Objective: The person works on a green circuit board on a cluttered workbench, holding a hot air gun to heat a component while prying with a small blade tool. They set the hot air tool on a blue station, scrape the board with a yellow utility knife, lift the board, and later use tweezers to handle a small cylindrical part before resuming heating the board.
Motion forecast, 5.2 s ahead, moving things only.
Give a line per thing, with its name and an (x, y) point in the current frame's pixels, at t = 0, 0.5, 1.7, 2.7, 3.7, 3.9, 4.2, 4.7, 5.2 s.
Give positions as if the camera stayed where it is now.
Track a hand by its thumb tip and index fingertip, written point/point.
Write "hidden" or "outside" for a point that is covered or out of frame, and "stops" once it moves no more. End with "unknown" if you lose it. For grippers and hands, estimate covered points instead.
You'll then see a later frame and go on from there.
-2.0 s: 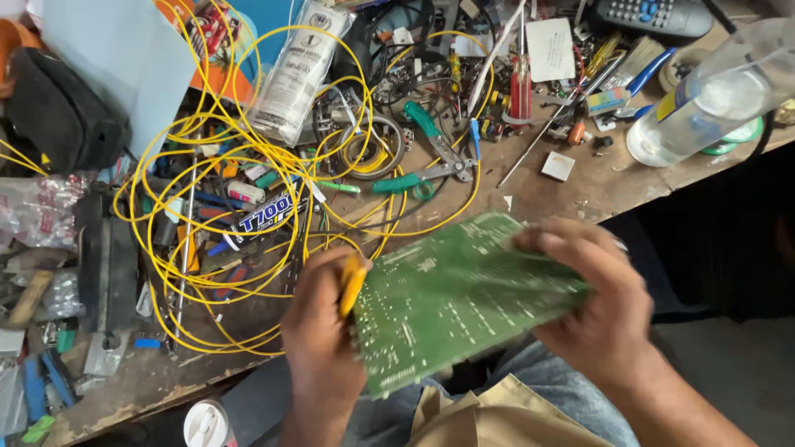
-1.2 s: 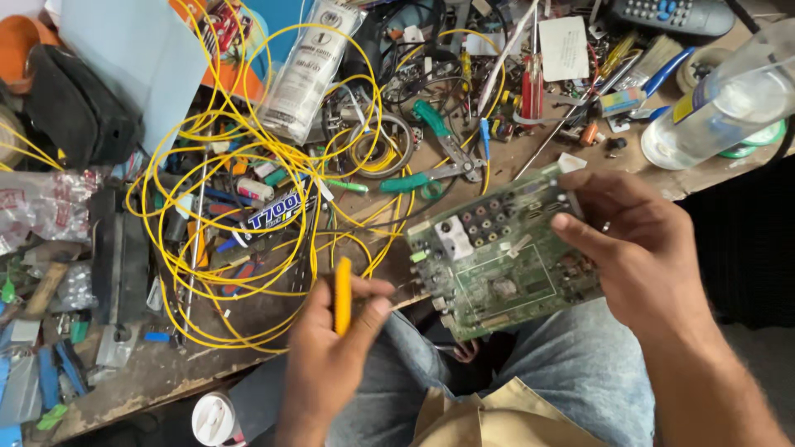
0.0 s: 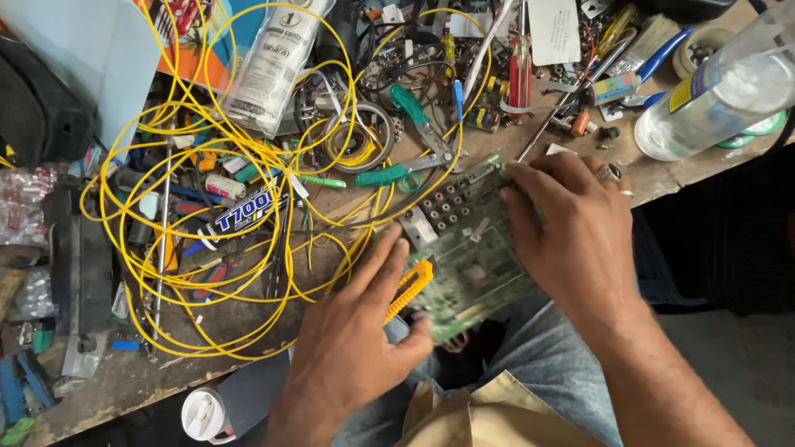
green circuit board: (462, 252) (449, 230) (450, 223) stops
yellow utility knife: (406, 292) (413, 336) (422, 310) (414, 303) (442, 295) (444, 297) (414, 299) (423, 291) (420, 291)
left hand: (420, 325)/(396, 245) (418, 365)/(405, 305) (422, 357)/(440, 293) (431, 333)/(443, 272) (437, 322)/(449, 264) (435, 324)/(448, 270) (435, 326)/(449, 267) (444, 321)/(452, 254) (434, 319)/(451, 263)
right hand: (510, 196)/(511, 169) (484, 299)/(491, 242) (465, 307)/(471, 275) (460, 304)/(462, 276) (462, 301)/(463, 276) stops

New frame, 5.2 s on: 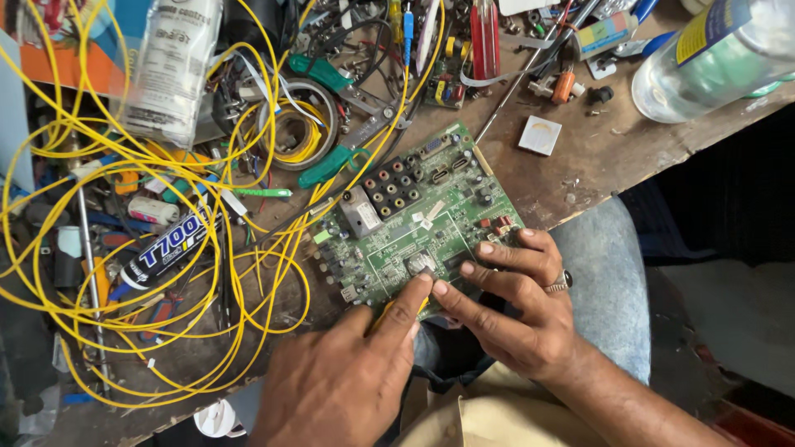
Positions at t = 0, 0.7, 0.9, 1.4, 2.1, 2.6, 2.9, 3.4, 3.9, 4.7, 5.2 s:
right hand: (447, 315)/(440, 294) (439, 302)/(432, 280) (445, 307)/(432, 281) (446, 311)/(430, 289) (438, 310)/(429, 285) (442, 318)/(429, 290) (441, 314)/(432, 294) (437, 310)/(434, 288) (437, 311)/(430, 284) (440, 314)/(433, 283) (440, 309)/(431, 291)

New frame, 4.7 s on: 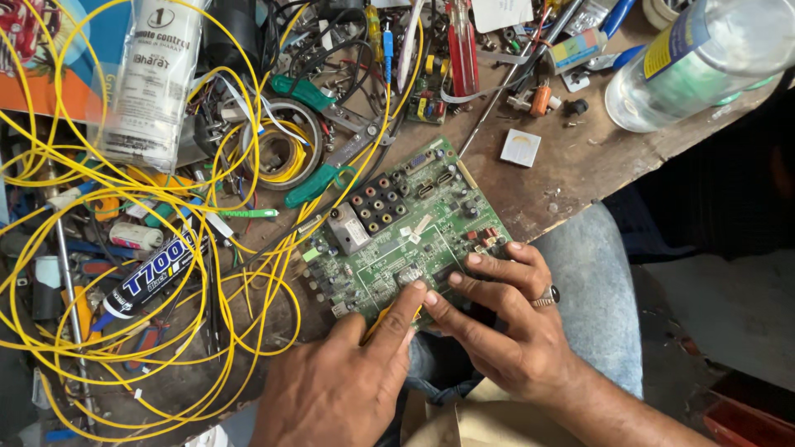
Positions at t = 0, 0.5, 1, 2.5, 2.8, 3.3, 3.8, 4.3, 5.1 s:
yellow utility knife: (379, 323) (376, 324) (377, 317) (405, 313) (379, 324) (406, 311) stops

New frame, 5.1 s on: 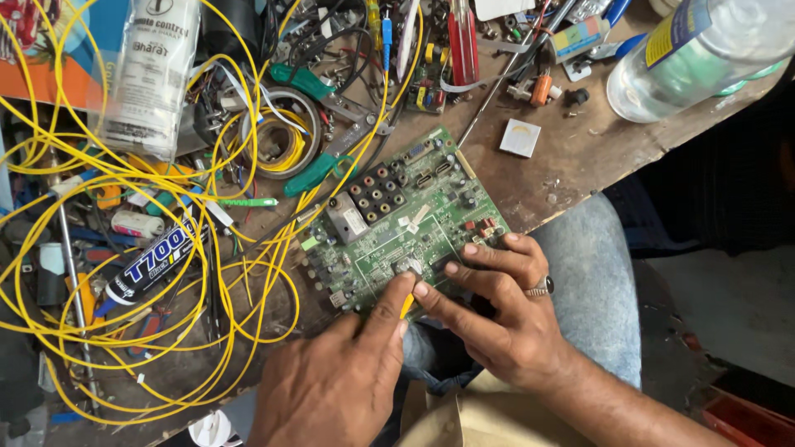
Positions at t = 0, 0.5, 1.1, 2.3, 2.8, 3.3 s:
green circuit board: (404, 226) (403, 240) (403, 246) (481, 370) (427, 328) (396, 281)
yellow utility knife: (405, 307) (370, 300) (358, 313) (323, 353) (311, 351) (306, 294)
left hand: (398, 339)/(407, 271) (394, 344)/(357, 268) (382, 341)/(338, 281) (354, 395)/(338, 365) (335, 376)/(316, 353) (315, 324)/(286, 309)
right hand: (441, 317)/(422, 292) (435, 323)/(431, 273) (431, 358)/(424, 285) (548, 355)/(569, 310) (528, 298)/(504, 277) (508, 270)/(487, 234)

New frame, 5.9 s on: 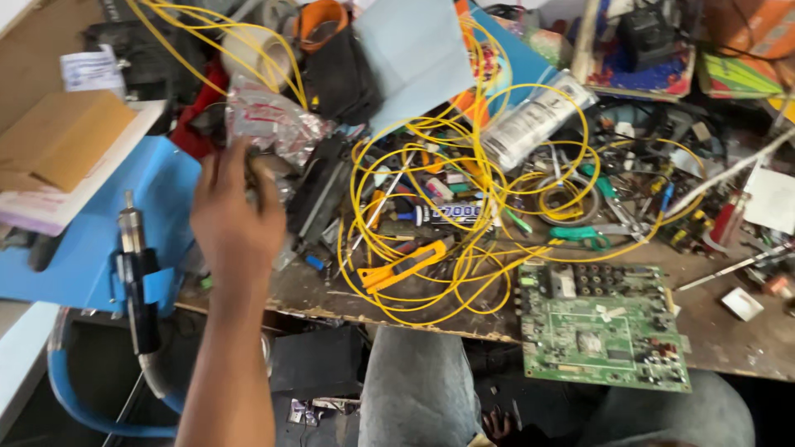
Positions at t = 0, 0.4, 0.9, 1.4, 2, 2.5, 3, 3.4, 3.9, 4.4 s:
small flux syringe barrel: (255, 174) (516, 445) (669, 439) (673, 414) (707, 402) (667, 366) (659, 344) (652, 336) stops
black tweezers: hidden hidden hidden (478, 247) (524, 349) (694, 325) (708, 311) (692, 300) hidden hidden
left hand: (274, 180)/(269, 168) (524, 431)/(517, 408) (450, 286)/(443, 266) (471, 277)/(462, 260) (534, 361)/(536, 332) (720, 346)/(702, 334) (721, 333)/(695, 323) (699, 313)/(686, 313) (633, 287)/(625, 295) (636, 288)/(626, 298)
right hand: (617, 434)/(619, 403) outside/(540, 432) outside/(695, 446) outside/(709, 421) (693, 424)/(674, 399) (661, 387)/(668, 374) (645, 368)/(647, 360) (640, 360)/(646, 355) (641, 348)/(651, 353) (646, 347)/(646, 346)

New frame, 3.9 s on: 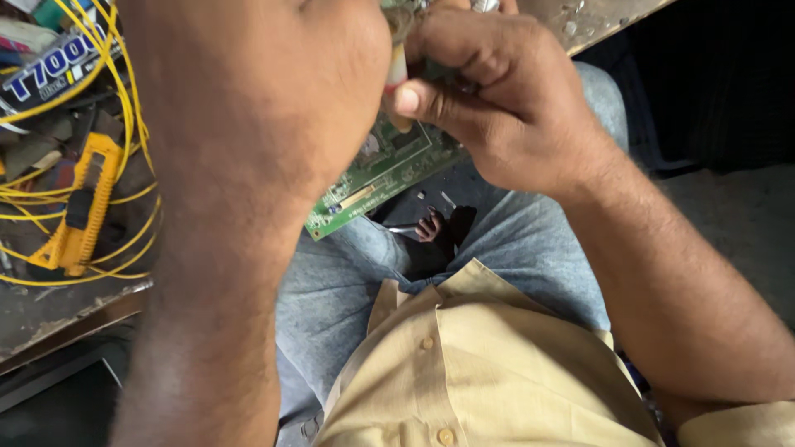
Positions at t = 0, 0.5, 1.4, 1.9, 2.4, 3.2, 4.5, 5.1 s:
small flux syringe barrel: (397, 68) (402, 68) (394, 71) (387, 90) (389, 92) (406, 78) (353, 113) (365, 120)
black tweezers: hidden hidden (105, 121) (265, 11) outside outside (273, 5) (292, 32)
left hand: outside/(306, 20) outside/(315, 23) (157, 126)/(164, 134) (239, 23)/(238, 35) (371, 1)/(349, 41) (383, 10)/(374, 27) (331, 37)/(301, 77) (339, 61)/(315, 76)
right hand: (391, 100)/(418, 96) (399, 92)/(408, 87) (389, 120)/(389, 90) (397, 139)/(390, 116) (392, 144)/(392, 120) (405, 126)/(403, 107) (358, 159)/(383, 148) (371, 161)/(387, 149)

